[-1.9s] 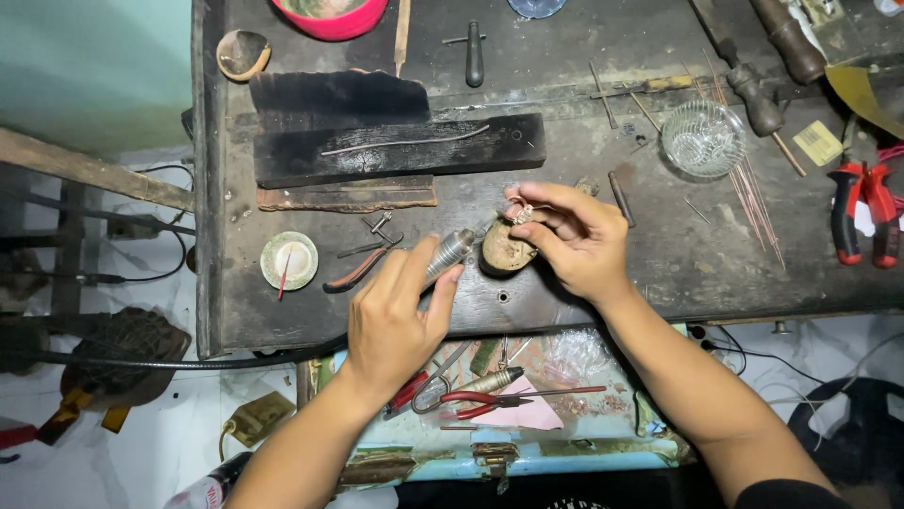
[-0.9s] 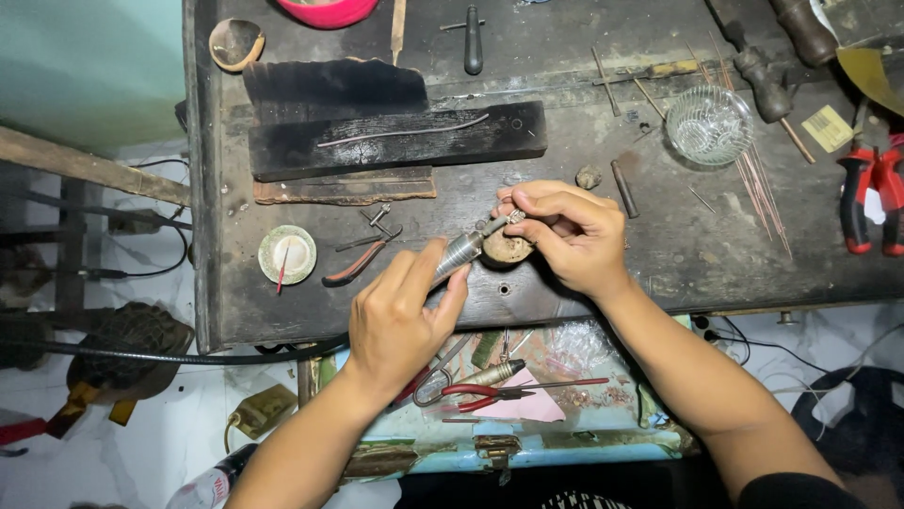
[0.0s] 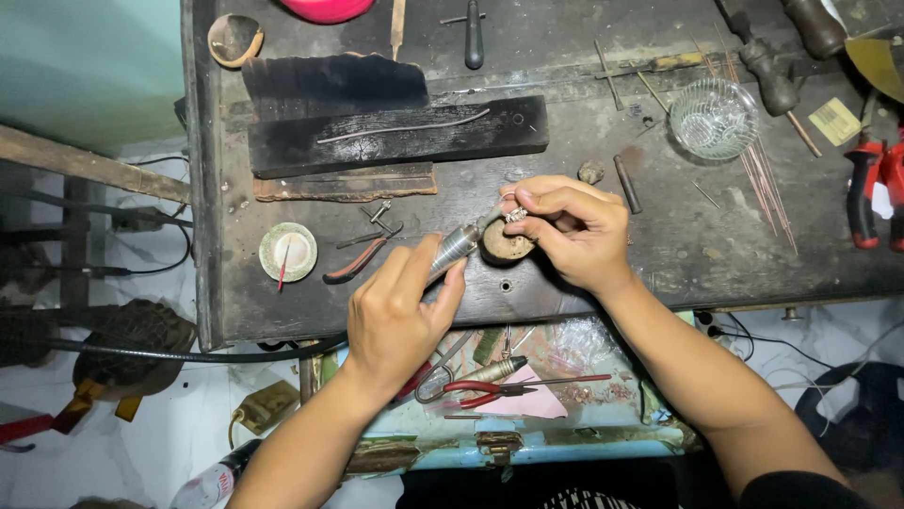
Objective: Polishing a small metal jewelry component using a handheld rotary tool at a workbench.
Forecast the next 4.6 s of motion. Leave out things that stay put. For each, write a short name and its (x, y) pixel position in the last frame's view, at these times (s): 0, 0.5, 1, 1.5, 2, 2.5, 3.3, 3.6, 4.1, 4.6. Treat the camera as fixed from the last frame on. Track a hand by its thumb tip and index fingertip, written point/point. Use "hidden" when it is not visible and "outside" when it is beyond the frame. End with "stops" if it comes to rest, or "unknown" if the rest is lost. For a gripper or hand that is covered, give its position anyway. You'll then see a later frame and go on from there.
right hand: (507, 216)/(518, 210) (506, 216)/(517, 210) (506, 217)/(513, 210) (501, 217)/(507, 199) (512, 219)/(515, 181) (511, 220)/(522, 203) (513, 220)/(523, 210) (510, 219)/(523, 210) (510, 220)/(528, 218) (510, 221)/(527, 220)

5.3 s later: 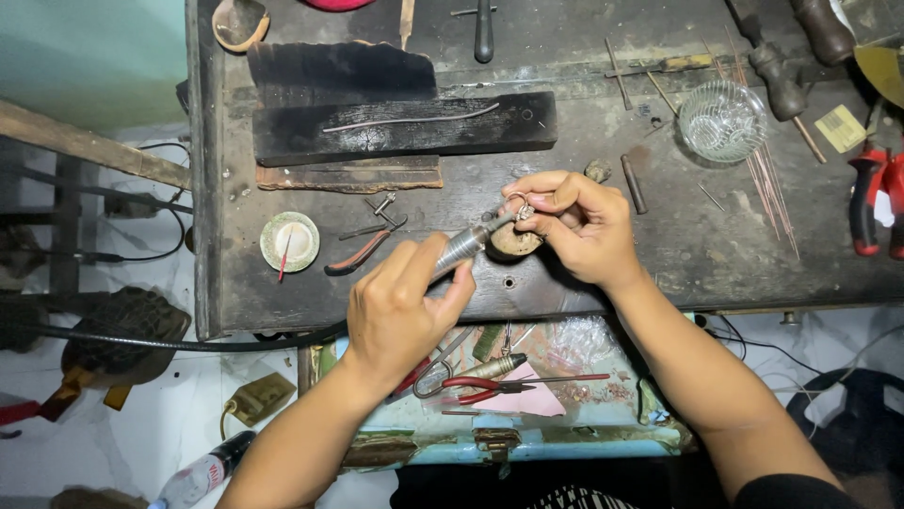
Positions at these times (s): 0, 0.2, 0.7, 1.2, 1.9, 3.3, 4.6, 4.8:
left hand: (465, 264)/(447, 243) (460, 259)/(443, 240) (468, 263)/(449, 245) (449, 253)/(439, 224) (471, 263)/(453, 240) (472, 269)/(456, 245) (465, 264)/(449, 240) (467, 263)/(451, 239)
right hand: (521, 213)/(537, 213) (521, 214)/(537, 214) (519, 214)/(533, 214) (519, 217)/(522, 188) (524, 216)/(533, 197) (521, 217)/(533, 205) (525, 218)/(531, 187) (523, 219)/(532, 191)

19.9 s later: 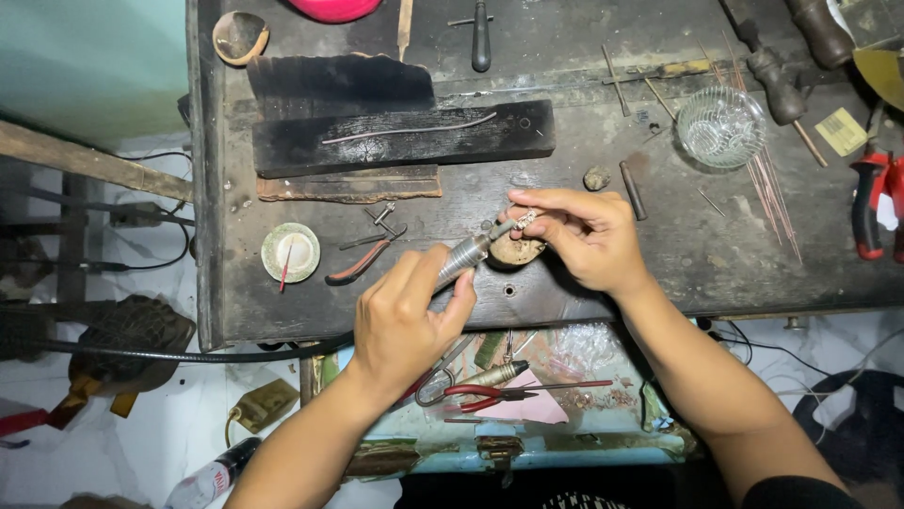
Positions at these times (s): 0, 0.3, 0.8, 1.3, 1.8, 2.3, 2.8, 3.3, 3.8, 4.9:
metal rotary tool handpiece: (460, 259) (458, 255) (461, 260) (462, 261) (454, 256) (458, 257) (462, 258) (442, 249) (454, 253) (462, 266)
left hand: (466, 276)/(449, 255) (463, 273)/(445, 252) (467, 276)/(448, 257) (467, 277)/(449, 259) (461, 273)/(445, 255) (464, 276)/(447, 258) (465, 275)/(448, 257) (449, 263)/(433, 239) (456, 271)/(444, 248) (461, 284)/(450, 262)

